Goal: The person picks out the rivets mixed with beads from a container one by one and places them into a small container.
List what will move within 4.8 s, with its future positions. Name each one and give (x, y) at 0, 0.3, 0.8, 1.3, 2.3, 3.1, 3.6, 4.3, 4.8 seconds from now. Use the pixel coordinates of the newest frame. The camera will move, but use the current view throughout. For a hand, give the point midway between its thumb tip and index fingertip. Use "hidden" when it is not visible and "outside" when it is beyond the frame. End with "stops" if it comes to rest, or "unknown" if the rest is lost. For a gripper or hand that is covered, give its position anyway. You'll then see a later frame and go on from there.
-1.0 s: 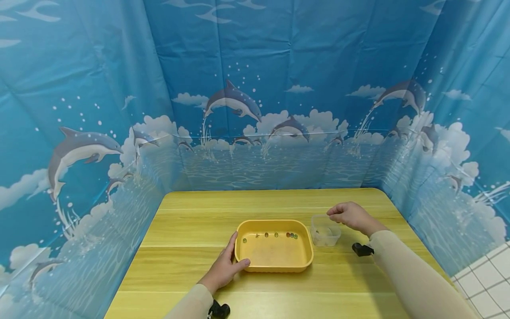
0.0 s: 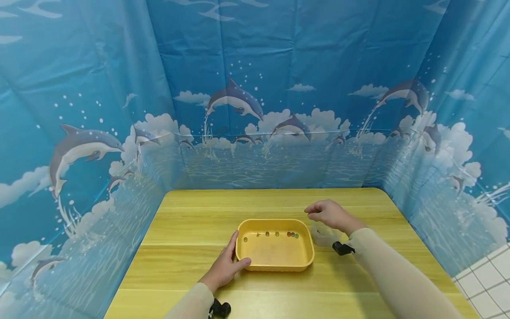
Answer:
right hand: (313, 214) (305, 216) (290, 220) (280, 224) (269, 235) (263, 239) (266, 237) (265, 240) (264, 243)

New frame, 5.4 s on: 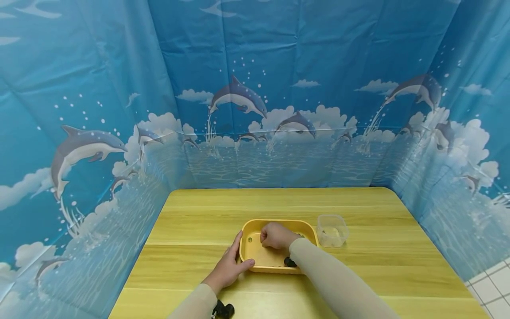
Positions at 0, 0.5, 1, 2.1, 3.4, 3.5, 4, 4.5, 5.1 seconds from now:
small metal rivet: hidden hidden hidden hidden (268, 236) (269, 235) (280, 225) (293, 218) (308, 214)
right hand: (271, 245) (270, 246) (271, 247) (271, 244) (277, 236) (278, 234) (286, 225) (300, 216) (315, 212)

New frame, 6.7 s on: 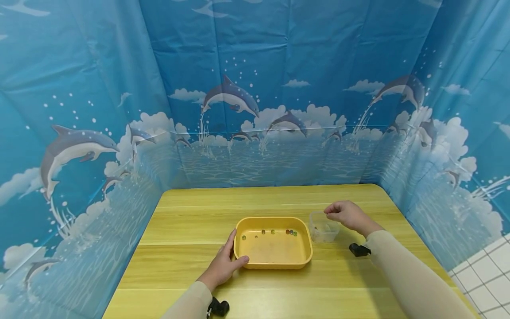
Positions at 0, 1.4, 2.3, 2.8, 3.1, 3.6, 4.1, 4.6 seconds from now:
right hand: (333, 215) (327, 216) (307, 215) (288, 220) (279, 222) (273, 225) (265, 235) (263, 238)

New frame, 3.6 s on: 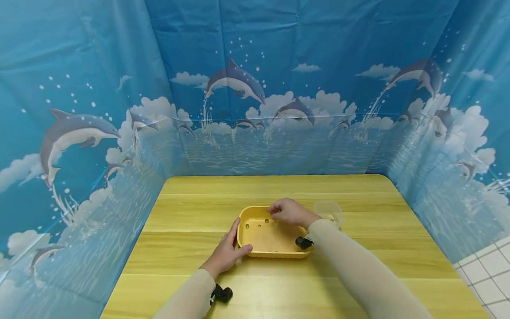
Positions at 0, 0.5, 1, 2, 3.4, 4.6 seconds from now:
small metal rivet: (259, 225) (259, 225) hidden hidden hidden (289, 210)
right hand: (277, 215) (269, 225) (267, 229) (268, 232) (268, 229) (296, 208)

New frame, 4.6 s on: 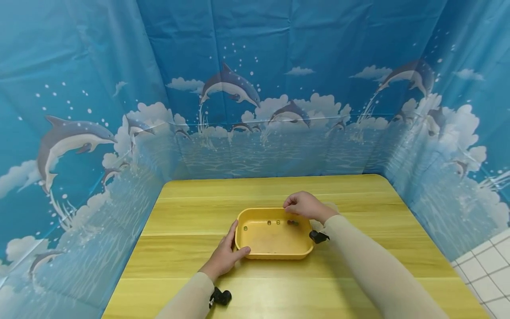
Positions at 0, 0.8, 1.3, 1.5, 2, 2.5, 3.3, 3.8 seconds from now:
small metal rivet: (286, 211) (308, 204) (320, 204) (325, 205) (329, 208) (330, 211) (330, 214) hidden
right hand: (292, 209) (315, 202) (326, 201) (330, 202) (335, 207) (337, 209) stops

